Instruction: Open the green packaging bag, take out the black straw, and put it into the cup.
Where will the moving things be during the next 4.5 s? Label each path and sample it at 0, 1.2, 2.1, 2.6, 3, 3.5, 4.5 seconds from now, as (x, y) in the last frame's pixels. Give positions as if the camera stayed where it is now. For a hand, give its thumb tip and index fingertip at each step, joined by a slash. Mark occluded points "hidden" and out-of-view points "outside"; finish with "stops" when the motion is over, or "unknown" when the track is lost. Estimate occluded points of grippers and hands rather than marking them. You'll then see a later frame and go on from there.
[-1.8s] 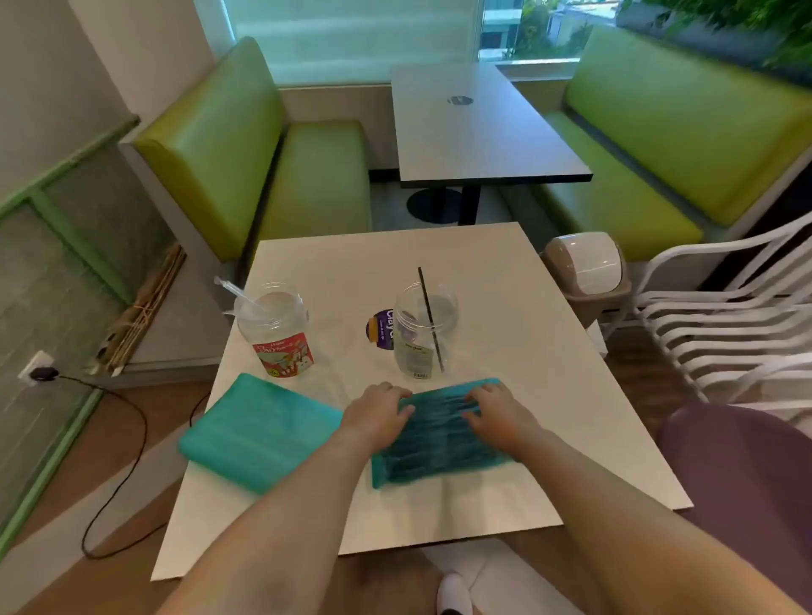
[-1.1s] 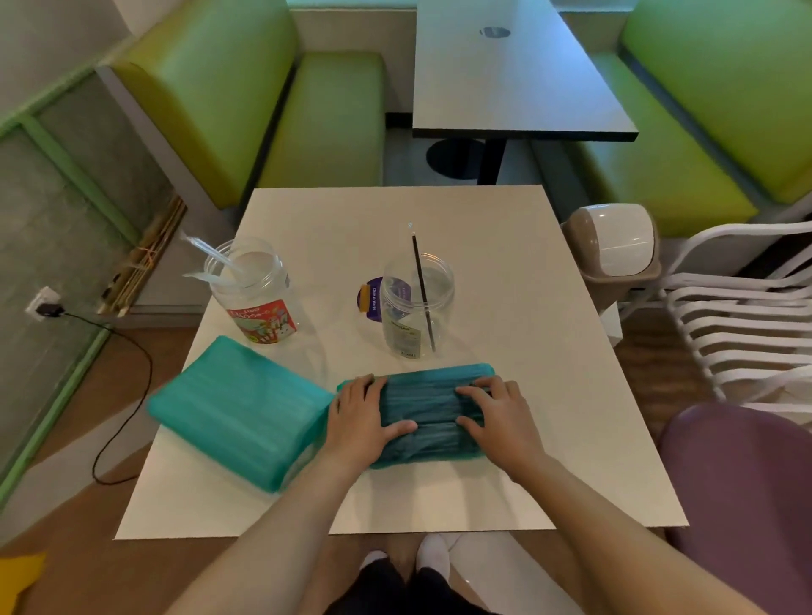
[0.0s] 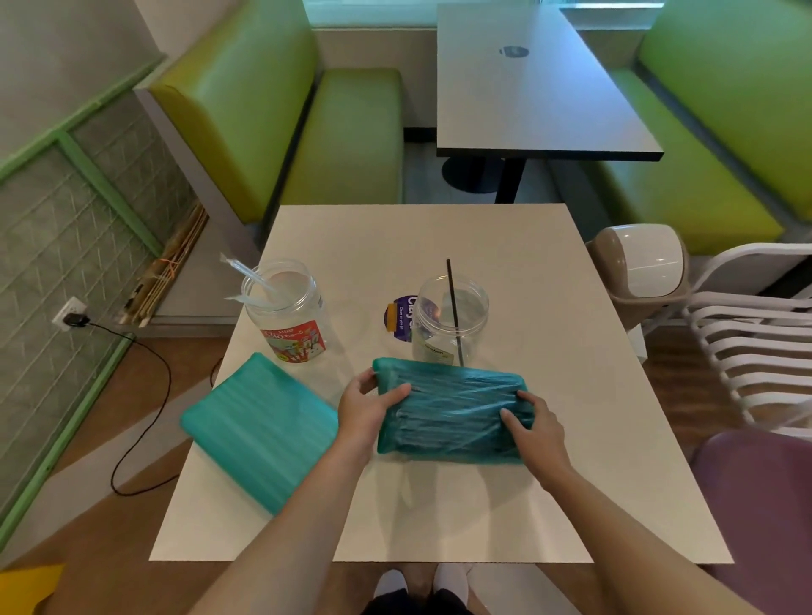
green plastic bag of black straws: (452, 412) (446, 388) (438, 386) (436, 383) (438, 377) (442, 382) (447, 382)
left hand: (409, 385)/(377, 371) (421, 329)/(399, 310) (440, 342)/(418, 317) (440, 338)/(417, 311) (435, 337)/(407, 320) (455, 342)/(440, 301) (443, 330)/(428, 307)
right hand: (504, 411)/(517, 392) (453, 353)/(452, 332) (421, 313)/(430, 304) (423, 300)/(428, 312) (474, 280)/(470, 291) (440, 318)/(454, 301) (531, 306)/(529, 308)

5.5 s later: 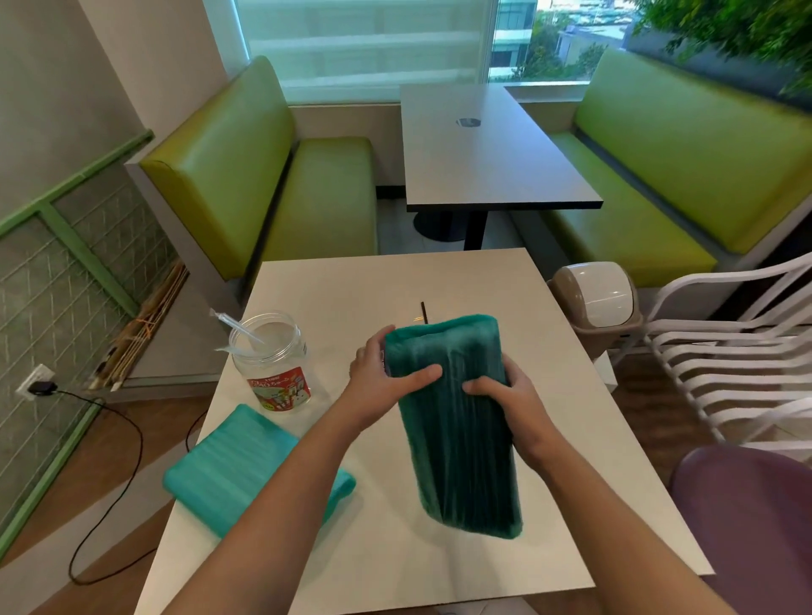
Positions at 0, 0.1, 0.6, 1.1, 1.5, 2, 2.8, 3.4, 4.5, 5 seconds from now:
green plastic bag of black straws: (457, 425) (452, 427) (431, 412) (427, 407) (432, 395) (431, 387) (427, 389) (428, 386) (432, 407) (428, 411)
left hand: (444, 370)/(404, 331) (441, 380)/(422, 350) (424, 387)/(406, 366) (417, 385)/(404, 364) (417, 340)/(412, 323) (404, 321)/(396, 314) (379, 316)/(406, 318) (407, 353)/(397, 302) (409, 422)/(408, 362) (445, 430)/(413, 343)
right hand: (466, 389)/(466, 360) (467, 382)/(459, 362) (448, 379)/(461, 355) (447, 349)/(452, 345) (461, 318)/(450, 343) (465, 328)/(460, 347) (433, 347)/(433, 320) (451, 325)/(454, 361) (479, 400)/(452, 362) (465, 393)/(450, 364)

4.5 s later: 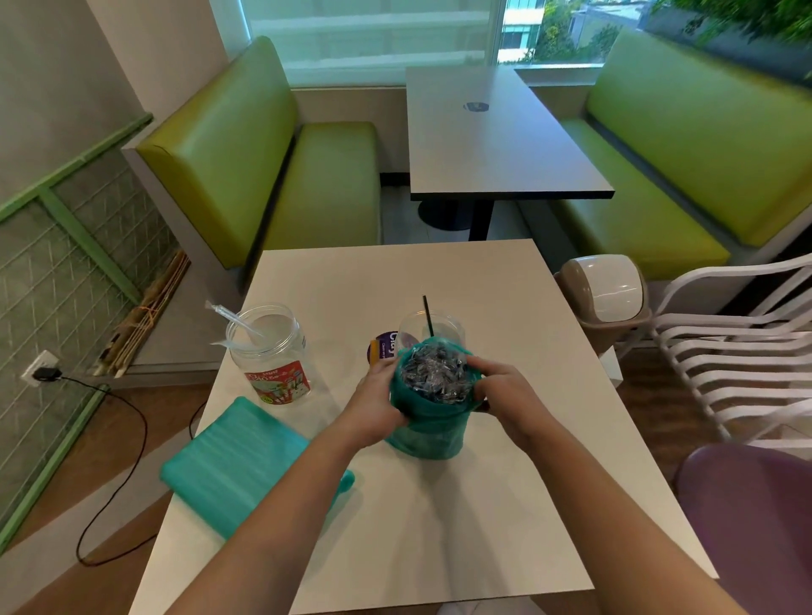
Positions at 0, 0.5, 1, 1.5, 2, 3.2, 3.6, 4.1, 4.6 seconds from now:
green plastic bag of black straws: (433, 406) (429, 410) (421, 409) (415, 407) (404, 410) (387, 403) (373, 396) (376, 384) (376, 379)
bunch of wrapped black straws: hidden hidden hidden hidden hidden (409, 345) (408, 333) (408, 320) (413, 301)
left hand: (408, 421)/(408, 359) (445, 431)/(414, 340) (425, 407)/(393, 367) (412, 392)/(383, 358) (413, 386)/(369, 352) (394, 376)/(351, 344) (389, 359)/(345, 335) (391, 358)/(350, 333) (390, 355)/(349, 328)
right hand: (481, 400)/(454, 360) (467, 392)/(452, 362) (464, 395)/(450, 368) (422, 380)/(435, 364) (417, 385)/(419, 366) (390, 356)/(393, 339) (393, 337)/(391, 328) (397, 316)/(399, 314) (408, 269)/(411, 271)

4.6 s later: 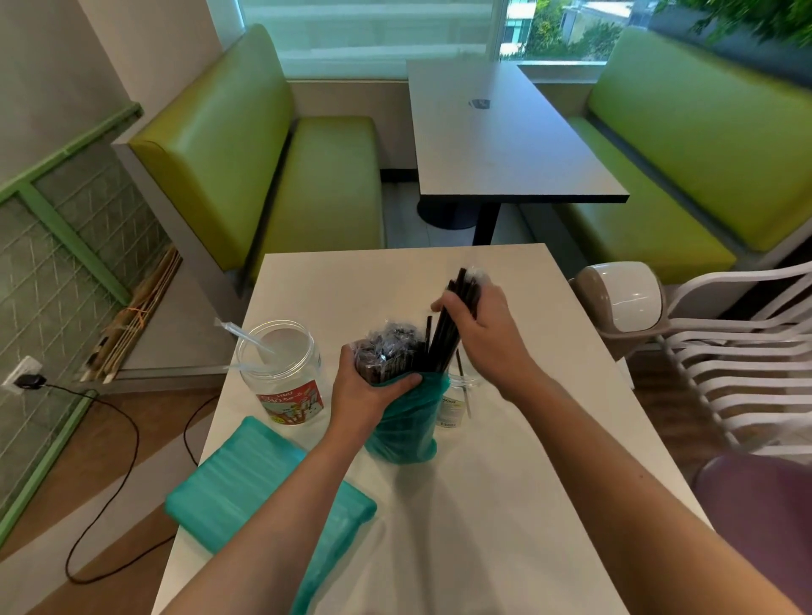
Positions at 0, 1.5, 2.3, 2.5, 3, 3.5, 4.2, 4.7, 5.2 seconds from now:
bunch of wrapped black straws: (450, 325) (529, 222) (455, 342) (454, 343) (456, 349) (462, 350) (462, 342) stops
left hand: (421, 380)/(374, 349) (407, 360)/(361, 341) (404, 356)/(361, 340) (404, 358)/(361, 340) (405, 359)/(362, 342) (404, 370)/(360, 345) (406, 397)/(371, 355) (406, 385)/(373, 356) (408, 381)/(372, 355)
right hand: (446, 291)/(447, 291) (542, 156)/(548, 159) (431, 327)/(465, 297) (427, 313)/(476, 284) (444, 302)/(454, 301) (461, 319)/(483, 289) (407, 365)/(412, 344) (400, 370)/(409, 353) (417, 366)/(414, 359)

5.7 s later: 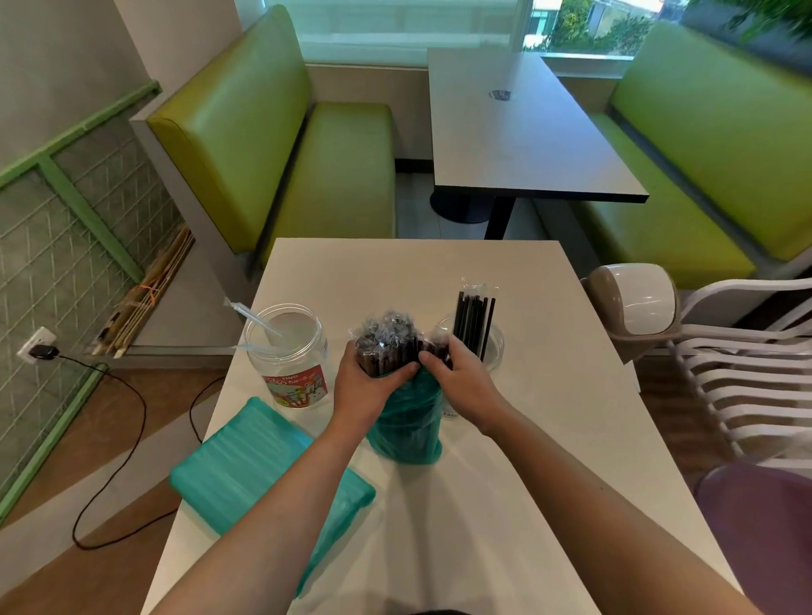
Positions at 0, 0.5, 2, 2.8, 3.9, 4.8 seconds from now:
bunch of wrapped black straws: (435, 351) (444, 353) (474, 282) (487, 335) hidden hidden
right hand: (424, 350)/(421, 348) (426, 352)/(427, 347) (473, 233)/(470, 233) (482, 295)/(496, 285) (426, 364)/(435, 311) (435, 344)/(430, 340)

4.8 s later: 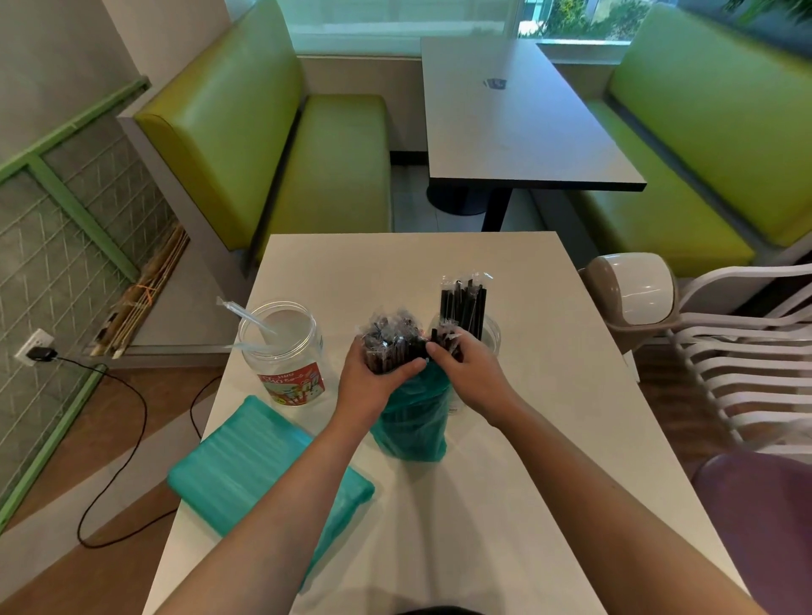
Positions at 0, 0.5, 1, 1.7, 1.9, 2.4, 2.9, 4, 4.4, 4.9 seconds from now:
bunch of wrapped black straws: (443, 344) (455, 331) (493, 271) (482, 334) (479, 334) (475, 333) hidden hidden hidden hidden
right hand: (430, 340)/(425, 336) (437, 329)/(430, 332) (518, 207)/(510, 216) (482, 297)/(490, 296) (474, 313)/(487, 304) (474, 311)/(495, 276) (431, 356)/(434, 341) (423, 364)/(424, 355) (431, 355)/(431, 348) (426, 356)/(427, 351)

